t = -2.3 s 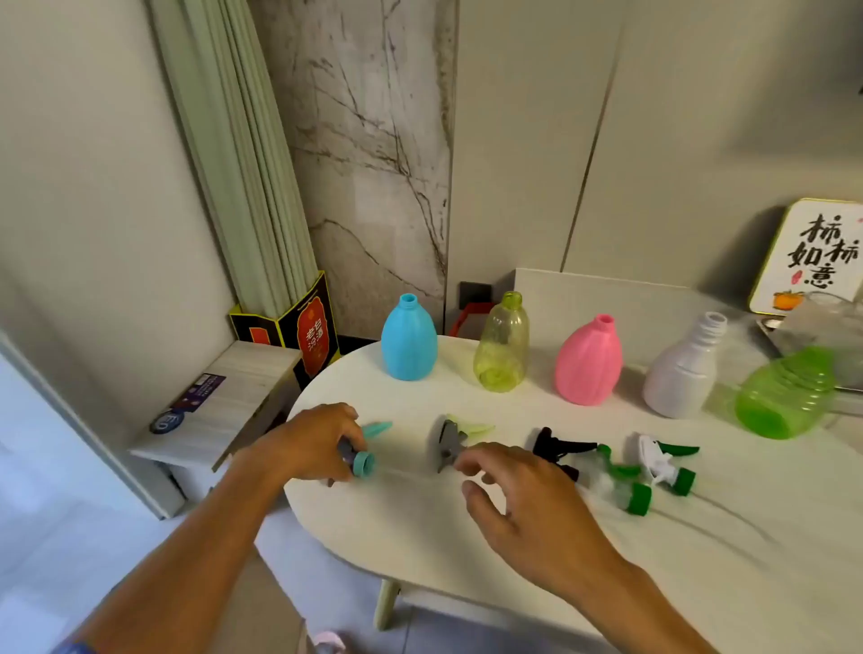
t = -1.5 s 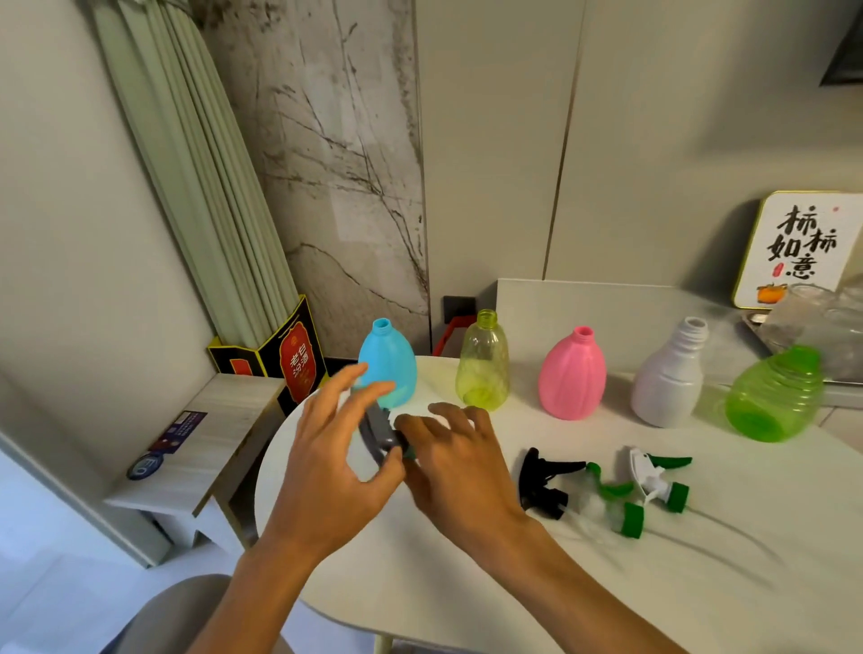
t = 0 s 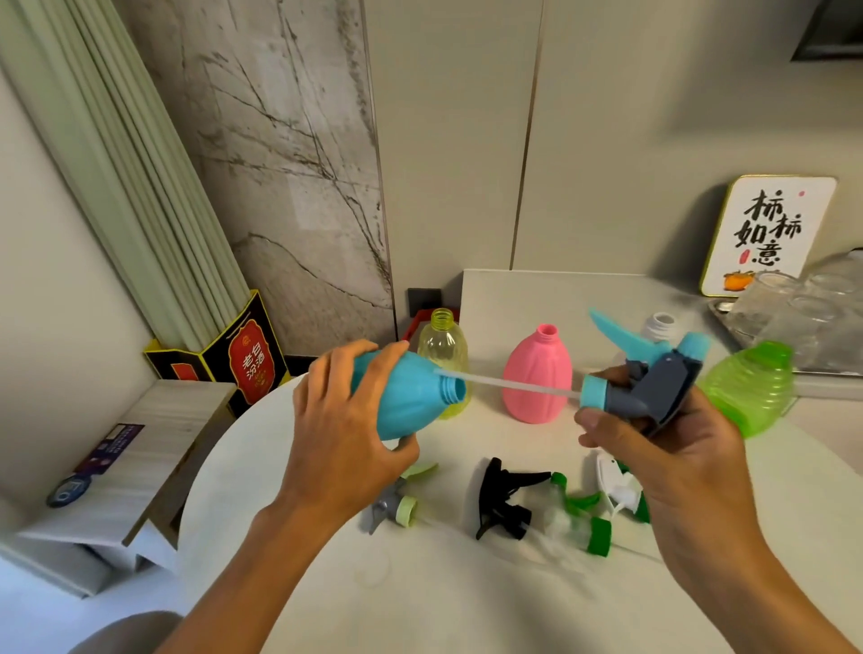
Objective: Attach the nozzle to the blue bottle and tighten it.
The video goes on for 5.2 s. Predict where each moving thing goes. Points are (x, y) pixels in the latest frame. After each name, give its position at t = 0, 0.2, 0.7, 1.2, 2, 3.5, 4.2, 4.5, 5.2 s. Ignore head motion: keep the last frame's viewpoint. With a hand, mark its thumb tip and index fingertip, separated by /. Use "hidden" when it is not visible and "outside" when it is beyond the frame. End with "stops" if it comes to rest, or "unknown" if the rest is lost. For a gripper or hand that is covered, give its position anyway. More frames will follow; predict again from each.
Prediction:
blue bottle: (402, 394) (398, 381) (477, 420) (479, 424) (475, 432) (484, 438) (471, 431) (460, 422) (505, 467)
gray and blue spray nozzle: (658, 383) (697, 372) (602, 411) (604, 413) (582, 419) (600, 417) (580, 411) (564, 424) (607, 433)
left hand: (409, 437)/(392, 347) (413, 428)/(391, 339) (482, 463)/(474, 372) (484, 473)/(479, 377) (483, 478)/(476, 383) (490, 489)/(484, 391) (475, 483)/(475, 383) (465, 475)/(462, 373) (523, 527)/(523, 421)
right hand: (600, 420)/(611, 371) (626, 413)/(635, 366) (549, 449)/(567, 407) (547, 446)/(610, 354) (583, 469)/(590, 368) (548, 430)/(597, 354) (598, 403)/(595, 353) (568, 433)/(557, 442) (609, 394)/(593, 436)

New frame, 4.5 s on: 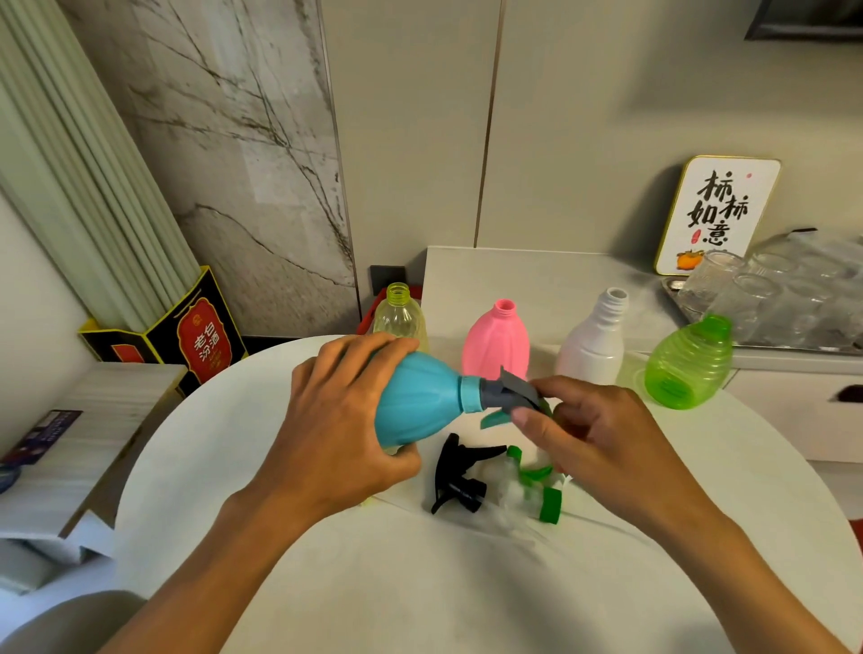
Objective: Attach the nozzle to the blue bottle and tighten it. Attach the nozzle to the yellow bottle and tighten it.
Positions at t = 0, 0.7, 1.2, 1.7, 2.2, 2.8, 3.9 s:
blue bottle: (411, 398) (456, 442) (467, 497) (482, 510) (487, 487) (264, 422) (252, 439)
gray and blue spray nozzle: (512, 396) (554, 405) (553, 369) (553, 352) (544, 340) (228, 305) (219, 353)
left hand: (416, 451)/(413, 349) (472, 500)/(474, 395) (500, 523)/(507, 437) (490, 522)/(519, 458) (498, 509)/(511, 423) (296, 447)/(267, 359) (202, 474)/(189, 433)
right hand: (517, 405)/(506, 415) (557, 366)/(541, 408) (537, 391)/(524, 369) (542, 400)/(503, 374) (528, 390)/(505, 373) (442, 462)/(436, 423) (409, 496)/(400, 459)

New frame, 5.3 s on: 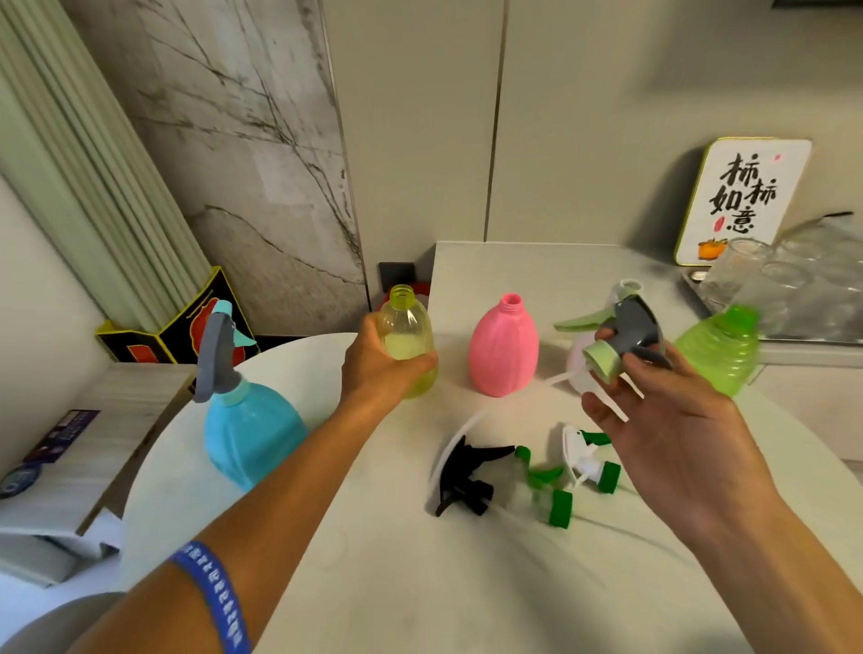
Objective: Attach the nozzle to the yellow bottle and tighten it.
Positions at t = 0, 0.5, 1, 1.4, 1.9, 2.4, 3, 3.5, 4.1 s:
translucent yellow bottle: (407, 341) (403, 434) (409, 429) (417, 428) (439, 439) (442, 447) (442, 444) (430, 457) (427, 451)
gray and light green spray nozzle: (626, 333) (721, 314) (735, 315) (658, 332) (561, 401) (555, 398) (548, 397) (523, 408) (524, 452)
left hand: (439, 361)/(395, 322) (414, 471)/(382, 393) (423, 464)/(387, 388) (433, 467)/(400, 390) (428, 479)/(426, 390) (442, 488)/(432, 393) (434, 486)/(429, 398) (429, 496)/(429, 405) (410, 487)/(420, 401)
right hand: (623, 370)/(628, 344) (692, 342)/(724, 312) (700, 341)/(738, 308) (624, 369)/(659, 313) (513, 424)/(523, 405) (512, 437)/(523, 398) (504, 433)/(567, 336) (539, 451)/(520, 387) (495, 474)/(492, 430)

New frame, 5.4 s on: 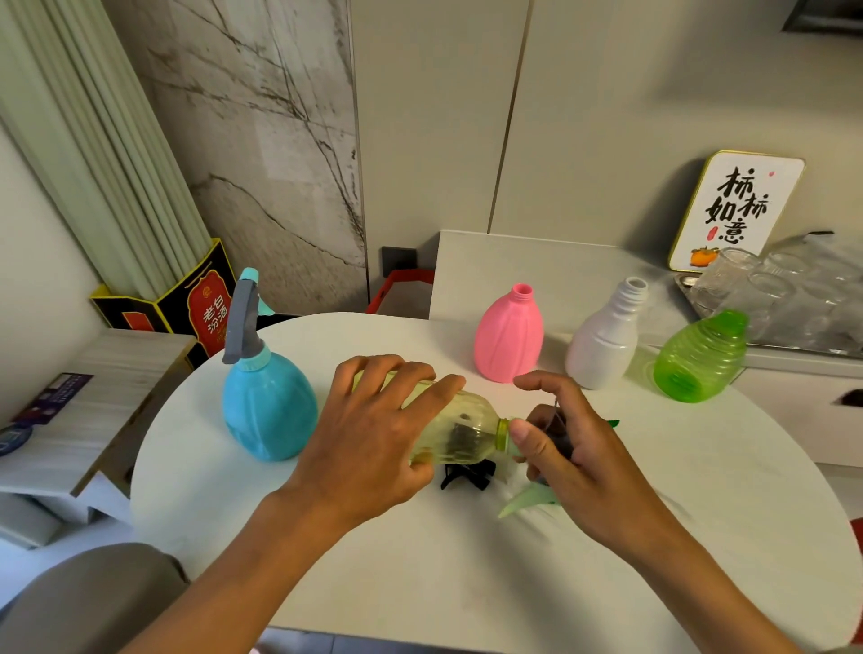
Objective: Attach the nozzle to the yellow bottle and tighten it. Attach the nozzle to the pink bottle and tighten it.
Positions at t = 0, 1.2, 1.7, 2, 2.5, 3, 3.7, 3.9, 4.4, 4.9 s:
translucent yellow bottle: (445, 426) (455, 427) (488, 510) (504, 548) (498, 498) (498, 548) (454, 429) (413, 342) (413, 337) (411, 332)
gray and light green spray nozzle: (550, 448) (555, 447) (561, 352) (574, 356) (549, 346) (552, 363) (508, 303) (428, 231) (417, 248) (411, 246)
left hand: (424, 457)/(445, 380) (436, 458)/(453, 381) (505, 511)/(527, 465) (508, 534)/(554, 504) (543, 516)/(533, 439) (519, 562)/(555, 509) (492, 453)/(465, 374) (443, 353)/(407, 291) (430, 345)/(399, 297) (400, 402)/(391, 381)
right hand: (511, 431)/(511, 391) (500, 450)/(515, 393) (565, 388)/(515, 370) (558, 395)/(514, 377) (535, 393)/(518, 375) (555, 406)/(505, 396) (523, 395)/(507, 367) (509, 423)/(503, 390) (499, 448)/(490, 428) (485, 462)/(479, 432)

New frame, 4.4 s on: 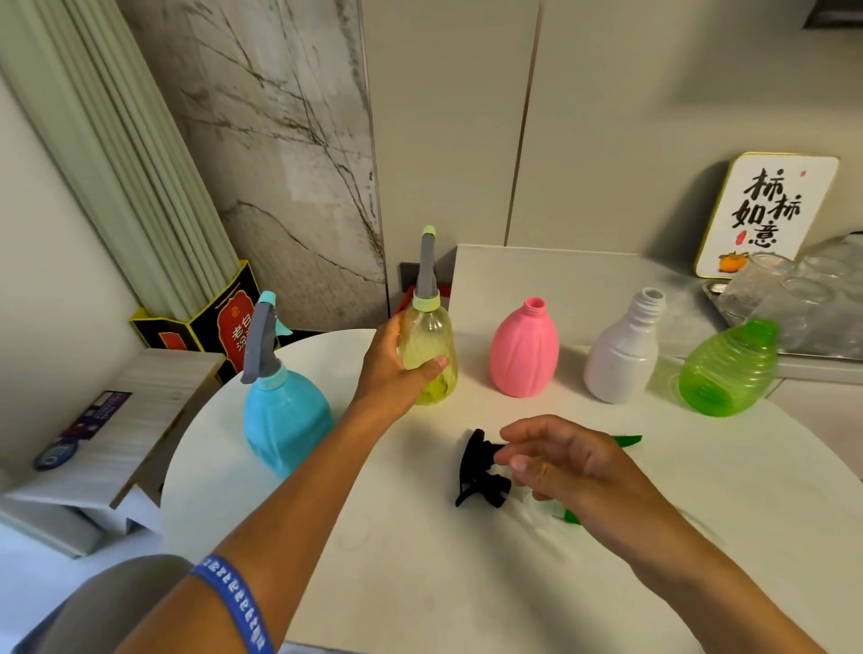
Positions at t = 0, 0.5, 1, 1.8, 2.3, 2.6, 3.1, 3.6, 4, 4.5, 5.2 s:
blue bottle: (286, 421) (286, 421) (287, 424) (320, 354) stops
gray and blue spray nozzle: (260, 338) (260, 338) (260, 339) (299, 277) stops
pink bottle: (525, 351) (525, 351) (525, 351) (525, 351) (525, 351) (507, 353) (464, 426) (443, 400) (456, 415) (469, 424) (475, 435)
black spray nozzle: (480, 469) (480, 469) (480, 469) (480, 469) (480, 469) (480, 469) (480, 469) (484, 470) (768, 263) (667, 304) (553, 369)
left hand: (444, 360)/(413, 314) (413, 418)/(404, 397) (306, 422)/(260, 378) (346, 397)/(324, 370) (441, 439)/(439, 415) (447, 425)/(451, 400) (500, 494)/(467, 357) (478, 466)/(434, 339) (473, 493)/(445, 366) (478, 499)/(457, 376) (487, 513)/(474, 380)
right hand: (511, 466)/(501, 445) (497, 480)/(492, 449) (479, 508)/(472, 478) (518, 461)/(510, 435) (521, 326)/(576, 291) (538, 317)/(549, 294) (522, 391)/(535, 347) (487, 481)/(494, 470) (739, 303)/(732, 296) (648, 344)/(633, 309) (533, 401)/(533, 378)

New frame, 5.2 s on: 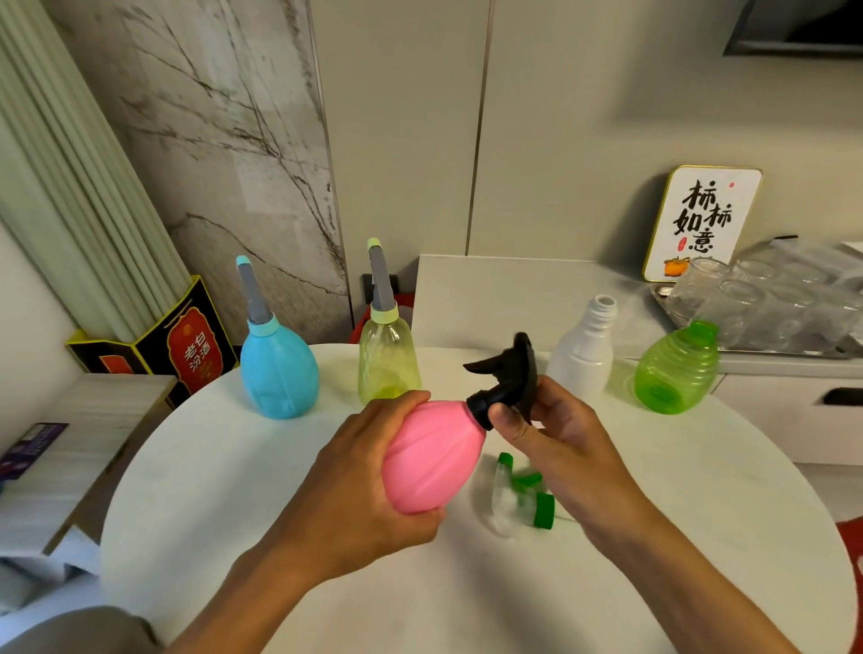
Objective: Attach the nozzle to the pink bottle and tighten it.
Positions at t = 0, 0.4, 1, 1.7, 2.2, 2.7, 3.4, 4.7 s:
pink bottle: (431, 454) (432, 468) (426, 469) (428, 459) (421, 448) (457, 543) (470, 488) (478, 382)
black spray nozzle: (510, 380) (514, 426) (529, 452) (540, 488) (487, 386) (517, 375) (518, 359) (508, 289)
left hand: (452, 529)/(434, 394) (445, 547)/(449, 413) (426, 528)/(442, 406) (410, 517)/(437, 406) (444, 521)/(432, 392) (461, 543)/(502, 482) (507, 547)/(477, 415) (426, 438)/(413, 393)
right hand: (492, 412)/(492, 389) (492, 444)/(495, 400) (488, 467)/(492, 427) (506, 444)/(493, 471) (545, 378)/(503, 366) (520, 414)/(476, 391) (502, 400)/(485, 389) (484, 332)/(487, 314)

